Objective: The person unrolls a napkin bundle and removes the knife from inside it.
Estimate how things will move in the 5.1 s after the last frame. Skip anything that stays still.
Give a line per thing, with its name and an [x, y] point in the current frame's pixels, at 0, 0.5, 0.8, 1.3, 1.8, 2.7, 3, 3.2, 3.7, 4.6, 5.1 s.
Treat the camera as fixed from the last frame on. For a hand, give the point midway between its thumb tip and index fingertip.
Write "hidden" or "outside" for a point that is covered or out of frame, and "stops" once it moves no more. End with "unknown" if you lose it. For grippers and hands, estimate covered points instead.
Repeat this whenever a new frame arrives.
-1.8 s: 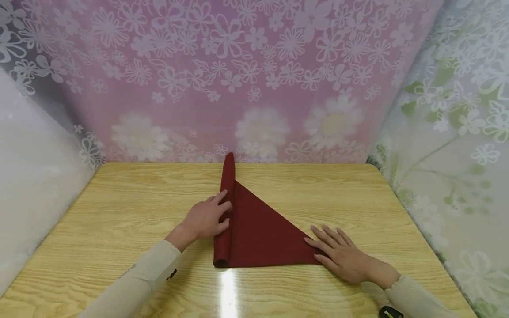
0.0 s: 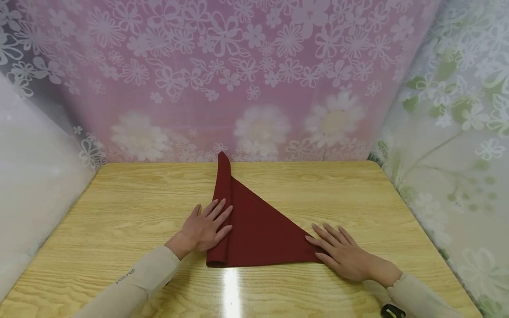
left hand: [236, 217] [236, 217] [236, 217] [242, 213] [240, 214] [236, 215] [235, 216] [231, 216] [224, 217] [218, 209] [219, 214]

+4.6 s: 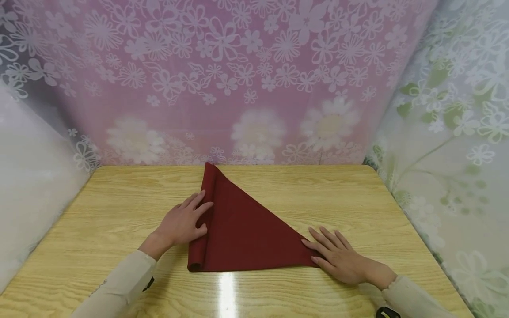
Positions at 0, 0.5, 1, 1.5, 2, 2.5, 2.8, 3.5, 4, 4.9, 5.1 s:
left hand: [214, 213] [215, 217] [219, 222] [220, 222] [220, 224] [222, 223] [223, 220] [219, 221] [218, 221] [215, 221] [212, 220]

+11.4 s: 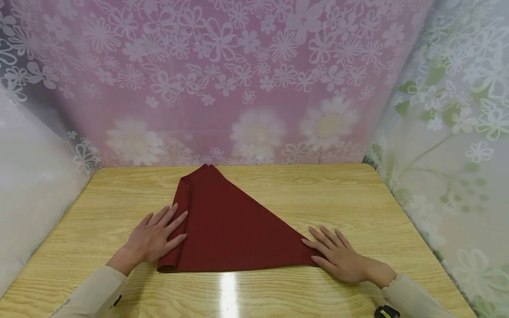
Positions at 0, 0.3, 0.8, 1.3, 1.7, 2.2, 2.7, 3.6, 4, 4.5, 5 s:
left hand: [192, 224] [192, 224] [203, 223] [201, 225] [193, 224] [188, 223] stops

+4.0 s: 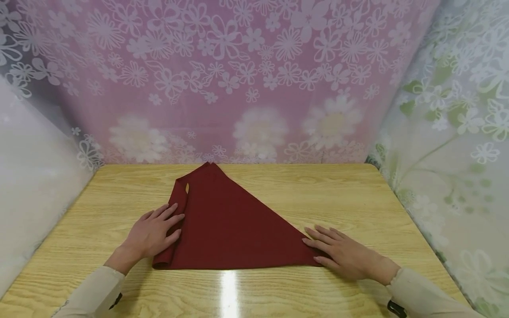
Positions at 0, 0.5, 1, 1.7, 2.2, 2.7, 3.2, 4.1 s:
wooden knife: [187, 189] [187, 189] [187, 188] [177, 191] stops

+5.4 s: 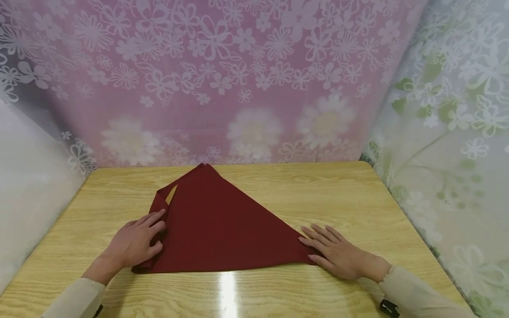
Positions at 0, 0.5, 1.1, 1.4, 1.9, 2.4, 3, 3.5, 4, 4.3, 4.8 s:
wooden knife: [171, 195] [170, 195] [167, 196] [163, 199] [154, 199] stops
left hand: [168, 235] [166, 231] [166, 230] [162, 230] [160, 232] [159, 233] [160, 233] [160, 232] [162, 232] [159, 233] [157, 233]

